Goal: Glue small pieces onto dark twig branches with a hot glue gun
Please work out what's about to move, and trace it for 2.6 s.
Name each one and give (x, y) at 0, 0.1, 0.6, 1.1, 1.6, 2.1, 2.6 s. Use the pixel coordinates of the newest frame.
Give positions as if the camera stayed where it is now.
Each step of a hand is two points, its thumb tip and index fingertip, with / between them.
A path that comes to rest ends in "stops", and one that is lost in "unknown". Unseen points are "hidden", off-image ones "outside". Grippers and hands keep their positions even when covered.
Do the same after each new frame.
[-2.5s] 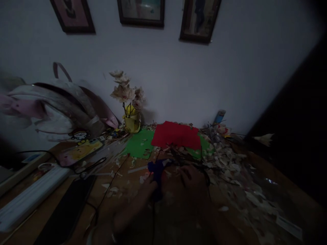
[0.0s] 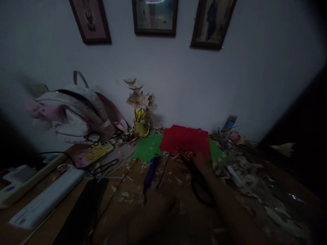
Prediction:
small pale husk piece: hidden hidden hidden hidden (234, 167) (182, 184) (178, 183)
left hand: (176, 202)/(172, 209) (176, 202)/(173, 208) (177, 191)/(178, 185) (173, 187)/(173, 183) (174, 186)/(174, 176) (179, 190)/(179, 184) (178, 185)/(175, 189)
right hand: (190, 152)/(192, 157) (189, 152)/(190, 156) (181, 188)/(176, 187) (237, 178)/(237, 181) (231, 165)/(231, 164) (185, 186)/(186, 180) (199, 183)/(198, 175)

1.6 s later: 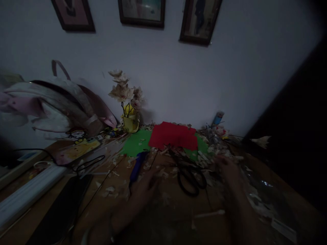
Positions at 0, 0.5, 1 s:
small pale husk piece: (217, 159) (167, 177) (163, 176)
left hand: (159, 179)/(161, 170) (163, 182)/(164, 177) (162, 178)/(160, 182)
right hand: (214, 158)/(214, 157) (170, 179)/(171, 174) (184, 175)/(184, 169)

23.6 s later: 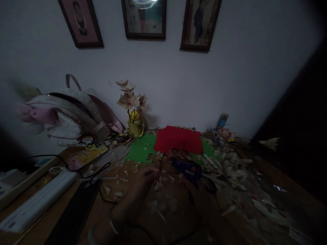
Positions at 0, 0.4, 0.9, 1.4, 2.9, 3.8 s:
blue hot glue gun: (188, 169) (190, 169) (189, 170) (189, 170) (174, 168) (174, 168)
thin dark twig: (168, 173) (169, 173) (164, 166) (160, 166) hidden (175, 178)
left hand: (160, 172)/(158, 173) (160, 173)/(159, 173) (159, 173)/(158, 174) (157, 171)/(156, 173) (166, 184)/(167, 183) (170, 186)/(166, 186)

